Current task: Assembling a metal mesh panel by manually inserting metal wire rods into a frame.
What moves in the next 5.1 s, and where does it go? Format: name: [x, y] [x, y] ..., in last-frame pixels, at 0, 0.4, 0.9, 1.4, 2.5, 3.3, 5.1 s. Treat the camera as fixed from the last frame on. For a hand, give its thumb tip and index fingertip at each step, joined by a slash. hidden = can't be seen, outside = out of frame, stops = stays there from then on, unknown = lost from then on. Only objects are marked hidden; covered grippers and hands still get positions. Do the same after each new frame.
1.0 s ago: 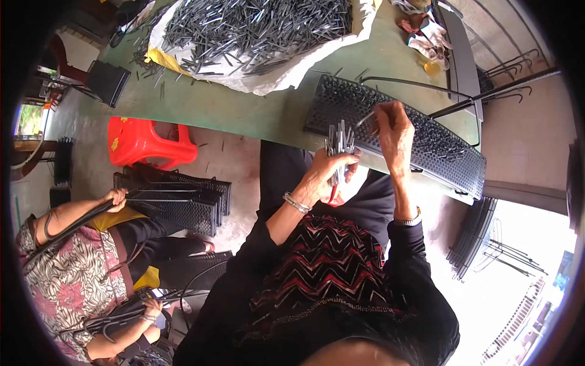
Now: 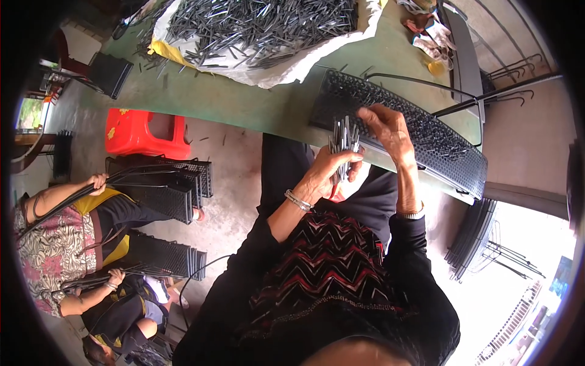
bundle of short metal rods: [344, 143] [352, 142] [355, 147] [364, 157] [365, 165] [369, 168] [365, 162]
left hand: [361, 155]/[362, 156] [365, 157]/[365, 155] [368, 167]/[367, 165] [377, 170]/[373, 174] [380, 176]/[379, 177] [383, 180]/[378, 180] [378, 176]/[373, 176]
right hand: [364, 116]/[368, 114] [377, 119]/[377, 117] [379, 104]/[380, 100] [377, 138]/[376, 138] [394, 117]/[396, 114] [385, 154]/[386, 153] [399, 117]/[400, 116]

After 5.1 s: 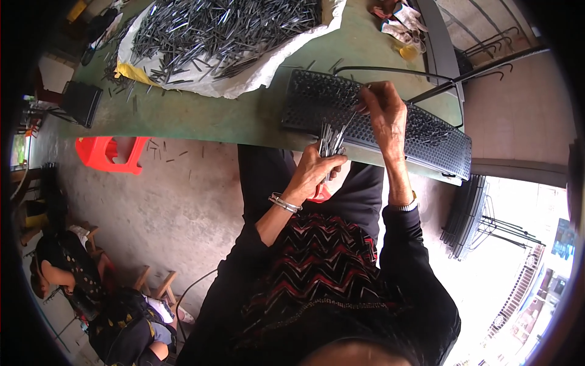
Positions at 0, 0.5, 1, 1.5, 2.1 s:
right hand: [361, 93]/[362, 92] [356, 94]/[358, 92] [359, 109]/[360, 107] [353, 96]/[355, 90] [358, 105]/[359, 106]

